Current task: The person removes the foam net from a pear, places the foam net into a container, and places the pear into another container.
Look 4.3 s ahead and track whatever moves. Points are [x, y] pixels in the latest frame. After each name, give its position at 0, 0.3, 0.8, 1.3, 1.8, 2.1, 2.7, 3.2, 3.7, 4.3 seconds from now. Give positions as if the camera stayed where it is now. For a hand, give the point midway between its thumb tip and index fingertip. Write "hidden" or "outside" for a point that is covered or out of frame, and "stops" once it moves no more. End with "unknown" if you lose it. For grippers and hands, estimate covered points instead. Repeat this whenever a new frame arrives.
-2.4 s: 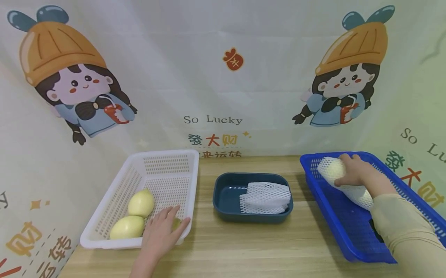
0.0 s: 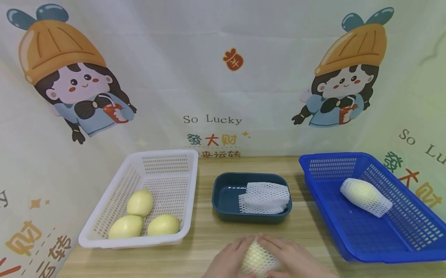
left hand: [247, 246] [247, 247] [250, 247] [248, 248] [248, 248] [251, 248] [246, 241] [239, 244] [248, 250] [249, 251]

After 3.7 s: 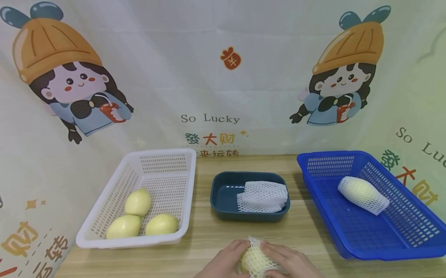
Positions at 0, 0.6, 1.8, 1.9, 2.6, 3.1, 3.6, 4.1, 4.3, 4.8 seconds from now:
yellow pear: [253, 259] [252, 259] [234, 246] [233, 248] [186, 209] [169, 194] [173, 193] [172, 196] stops
white foam net: [259, 259] [261, 257] [263, 237] [262, 236] [261, 216] [256, 197] [254, 181] [248, 173] [243, 174] [233, 181]
left hand: [246, 249] [247, 249] [231, 235] [229, 236] [185, 202] [170, 186] [173, 186] [172, 189] stops
right hand: [255, 250] [259, 248] [267, 226] [268, 224] [270, 206] [264, 189] [261, 175] [250, 168] [243, 169] [233, 174]

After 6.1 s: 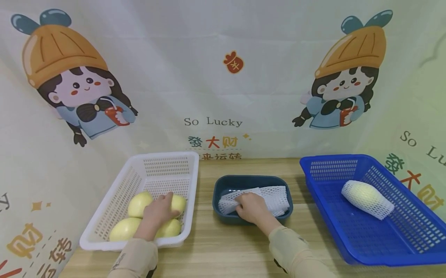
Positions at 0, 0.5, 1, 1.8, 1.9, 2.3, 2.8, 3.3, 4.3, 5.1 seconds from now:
yellow pear: [176, 205] [176, 204] [176, 205] [165, 206] stops
yellow pear: [364, 195] [364, 195] [364, 195] [364, 195] [364, 195] [364, 195] [364, 195] [364, 195] [364, 195] [354, 195]
white foam net: [368, 199] [368, 199] [368, 199] [368, 199] [368, 199] [368, 199] [368, 199] [368, 199] [368, 199] [349, 195]
left hand: [174, 197] [174, 197] [173, 197] [173, 194] [174, 193] [185, 200] [191, 211] [190, 214] unknown
right hand: [230, 198] [230, 207] [227, 199] [253, 183] [260, 180] [290, 165] [316, 150] [325, 155] [337, 181] [343, 193]

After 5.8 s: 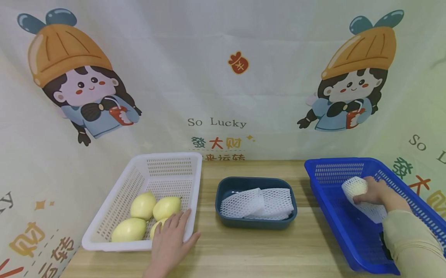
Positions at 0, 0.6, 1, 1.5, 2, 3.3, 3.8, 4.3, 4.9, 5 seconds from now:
yellow pear: [344, 191] [320, 177] [280, 217] [260, 254] [260, 261] [261, 256] stops
white foam net: [345, 194] [321, 179] [278, 219] [258, 256] [258, 263] [262, 260] [265, 259] [268, 260] stops
left hand: [192, 215] [192, 214] [192, 215] [195, 217] [226, 234] [253, 244] [253, 244] [250, 237] [250, 242] [251, 243]

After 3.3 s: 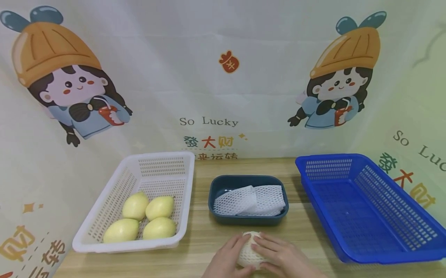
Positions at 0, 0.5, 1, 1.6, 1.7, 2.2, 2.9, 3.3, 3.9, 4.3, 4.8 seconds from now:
yellow pear: [252, 250] [253, 250] [254, 250] [251, 251] [252, 251] [253, 251] [252, 252] [247, 252] [232, 251] [196, 214] [170, 188]
white foam net: [252, 253] [254, 252] [256, 253] [256, 255] [256, 255] [257, 255] [258, 257] [260, 255] [265, 243] [262, 234] [259, 231]
left hand: [246, 241] [246, 240] [242, 234] [243, 239] [244, 239] [245, 240] [243, 240] [242, 239] [226, 238] [194, 207] [168, 183]
right hand: [247, 246] [250, 246] [255, 245] [252, 248] [253, 247] [252, 249] [259, 245] [262, 245] [272, 231] [268, 224] [265, 221]

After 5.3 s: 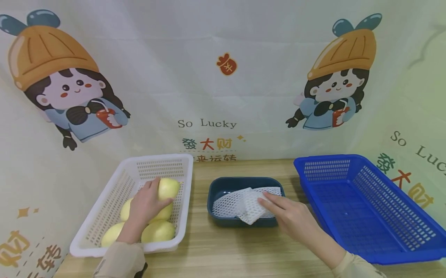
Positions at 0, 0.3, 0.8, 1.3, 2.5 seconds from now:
white foam net: [252, 205] [251, 188] [245, 179] [245, 184] hidden
right hand: [258, 198] [255, 184] [246, 175] [238, 181] unknown

